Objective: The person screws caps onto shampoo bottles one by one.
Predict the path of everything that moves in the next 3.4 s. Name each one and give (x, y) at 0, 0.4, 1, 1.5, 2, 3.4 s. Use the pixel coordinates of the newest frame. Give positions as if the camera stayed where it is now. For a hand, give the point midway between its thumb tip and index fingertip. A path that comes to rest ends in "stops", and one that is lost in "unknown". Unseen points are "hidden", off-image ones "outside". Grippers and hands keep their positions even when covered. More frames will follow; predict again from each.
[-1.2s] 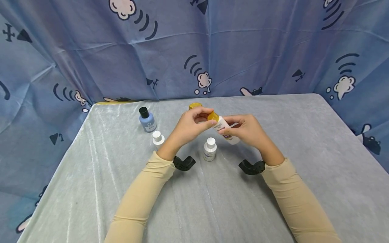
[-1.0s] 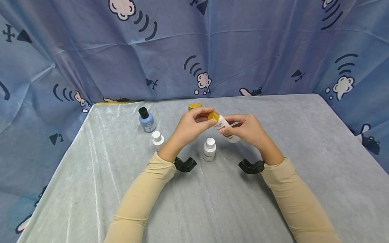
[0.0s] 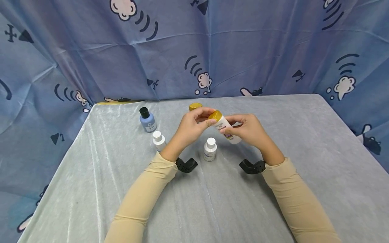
yellow bottle cap: (215, 117) (216, 117) (216, 119) (218, 116) (222, 108) (231, 111)
left hand: (223, 117) (223, 117) (223, 118) (225, 116) (228, 109) (235, 111)
right hand: (226, 126) (226, 127) (227, 128) (227, 126) (231, 117) (235, 117)

